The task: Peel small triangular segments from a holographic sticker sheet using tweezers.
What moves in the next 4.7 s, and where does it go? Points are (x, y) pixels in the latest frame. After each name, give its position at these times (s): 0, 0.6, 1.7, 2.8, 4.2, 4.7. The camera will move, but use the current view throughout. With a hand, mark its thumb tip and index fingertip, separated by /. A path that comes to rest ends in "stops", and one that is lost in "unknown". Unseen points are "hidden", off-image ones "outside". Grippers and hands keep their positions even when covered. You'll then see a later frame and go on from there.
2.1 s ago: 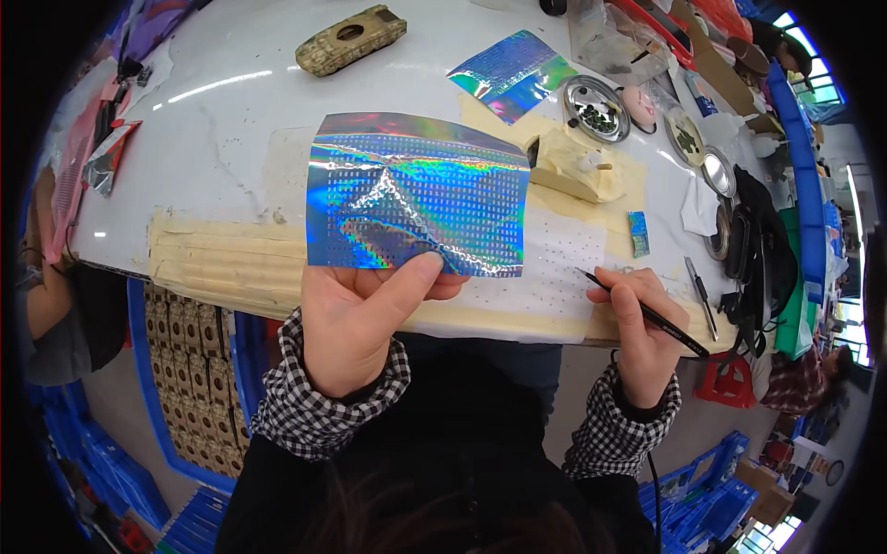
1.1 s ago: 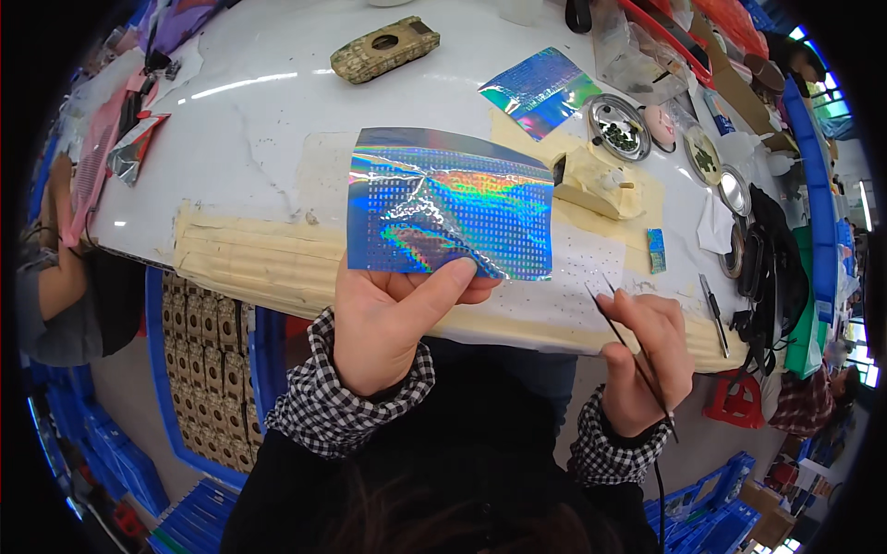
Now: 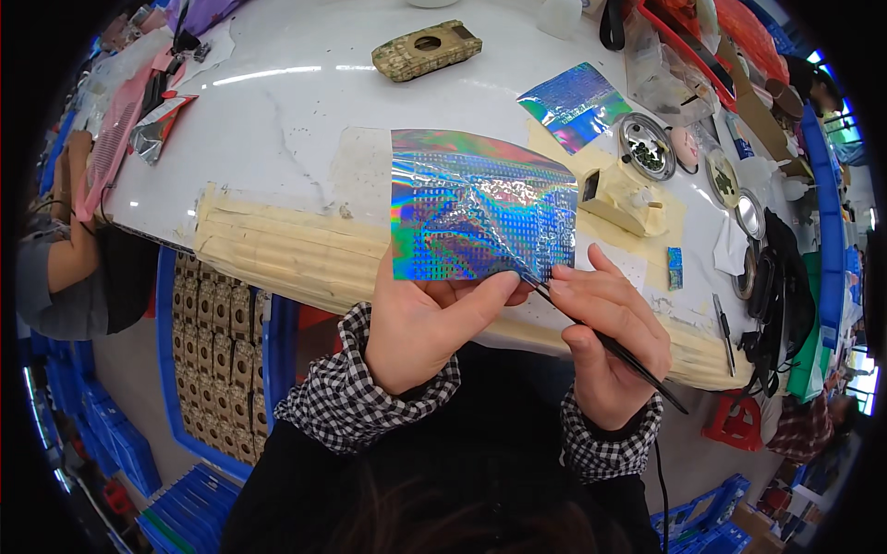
black tweezers: (607, 343) (606, 345) (616, 331) (678, 347) (610, 350) (608, 346)
right hand: (553, 329)/(558, 290) (553, 331)/(558, 291) (580, 323)/(568, 293) (653, 321)/(653, 309) (556, 331)/(560, 300) (556, 325)/(560, 298)

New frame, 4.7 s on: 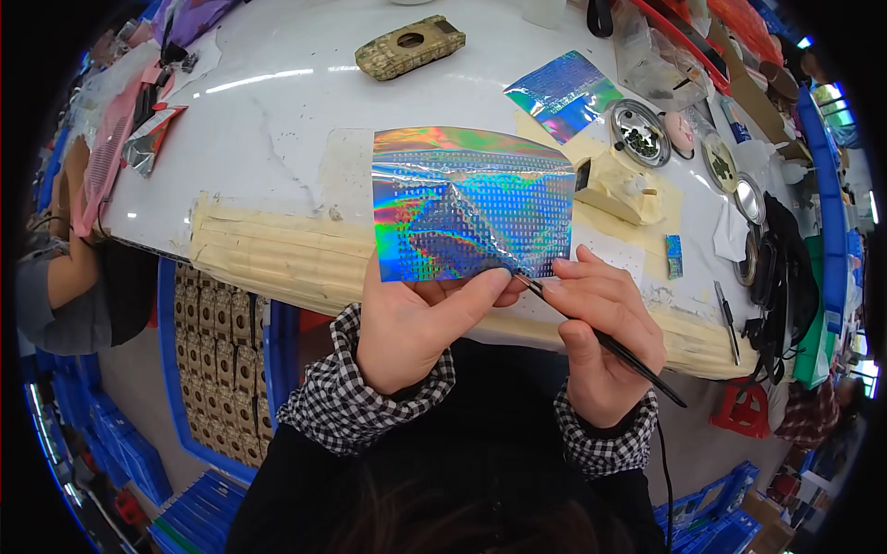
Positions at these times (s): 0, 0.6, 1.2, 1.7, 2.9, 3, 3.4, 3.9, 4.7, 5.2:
black tweezers: (604, 339) (607, 337) (686, 318) (678, 327) (600, 343) (600, 342) (607, 333) (663, 325) (664, 312) (669, 308)
right hand: (551, 320)/(553, 292) (559, 329)/(552, 300) (660, 293)/(654, 282) (649, 298)/(653, 282) (541, 326)/(548, 294) (541, 323)/(547, 292) (553, 319)/(552, 289) (625, 305)/(617, 285) (631, 285)/(633, 271) (640, 277)/(637, 267)

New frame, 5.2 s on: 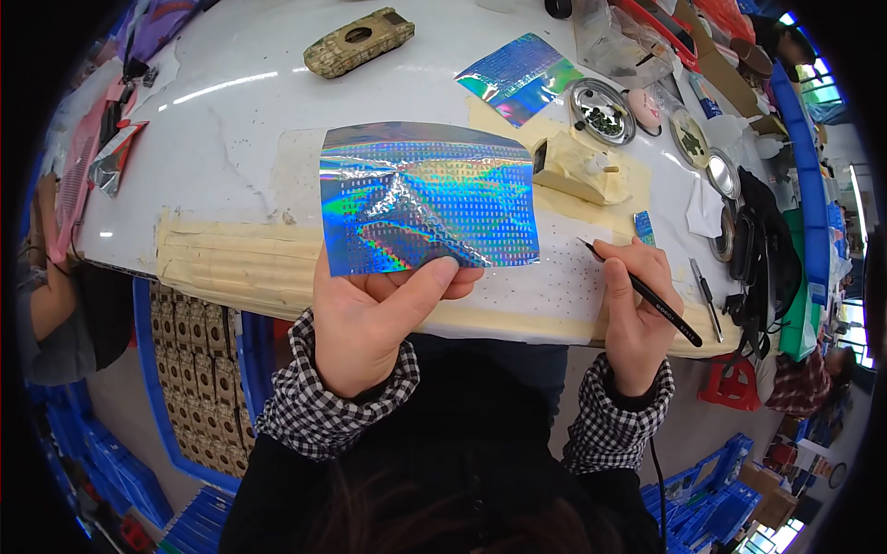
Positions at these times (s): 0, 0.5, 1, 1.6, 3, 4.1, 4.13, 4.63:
large holographic sticker sheet: (428, 198) (429, 197) (429, 196) (425, 197) (409, 189) (394, 183) stops
black tweezers: (642, 289) (630, 300) (582, 346) (560, 333) (639, 311) (682, 353) (684, 356) (693, 359)
right hand: (608, 260)/(605, 249) (599, 267)/(603, 251) (520, 325)/(528, 292) (498, 315)/(500, 281) (602, 285)/(598, 272) (661, 322)/(654, 312) (664, 320)/(658, 317) (660, 327)/(697, 342)

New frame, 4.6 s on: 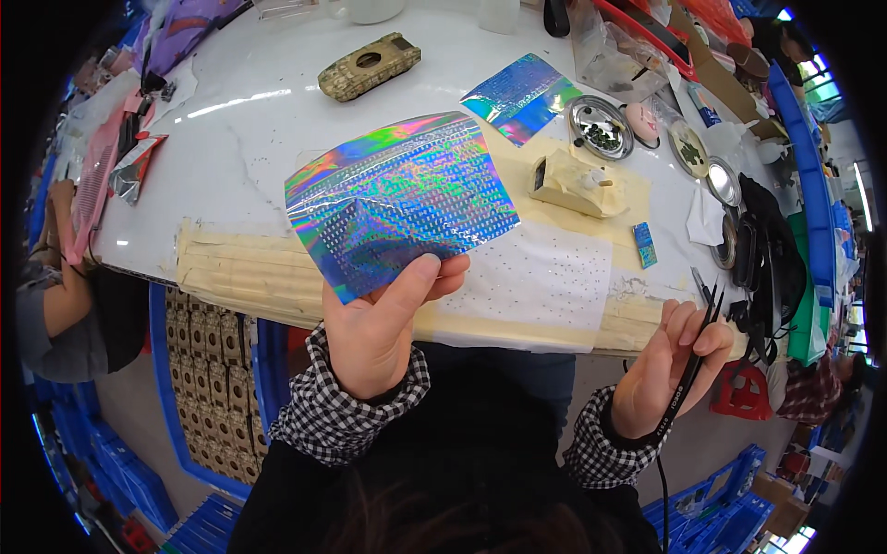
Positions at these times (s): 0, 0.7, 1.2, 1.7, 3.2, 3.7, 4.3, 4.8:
large holographic sticker sheet: (402, 201) (408, 210) (423, 211) (415, 210) (423, 212) stops
black tweezers: (693, 363) (576, 354) (568, 331) hidden (606, 317) (612, 328) (616, 328) (608, 337)
left hand: (425, 262)/(417, 218) (433, 260)/(435, 225) (440, 264)/(441, 232) (442, 268)/(441, 231) stops
right hand: (660, 333)/(696, 346) (541, 368)/(570, 291) (506, 317)/(508, 280) unknown

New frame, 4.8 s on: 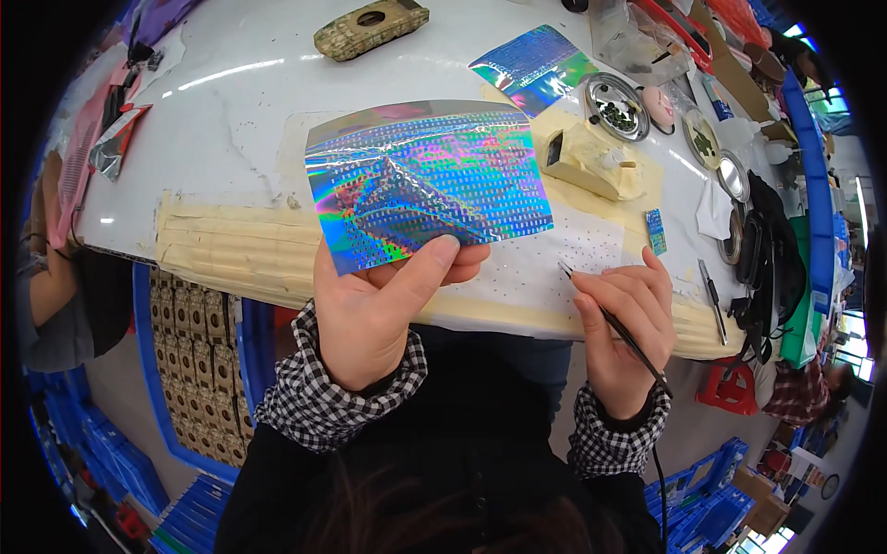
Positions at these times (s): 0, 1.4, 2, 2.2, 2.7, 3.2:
large holographic sticker sheet: (428, 180) (437, 155) (427, 157) (402, 157) (344, 158) (311, 147)
black tweezers: (617, 327) (575, 320) (577, 313) (579, 304) (706, 321) (670, 286)
right hand: (578, 295)/(583, 280) (508, 300)/(515, 264) (511, 290)/(513, 257) (514, 287)/(515, 255) (700, 301)/(694, 292) (663, 288)/(671, 268)

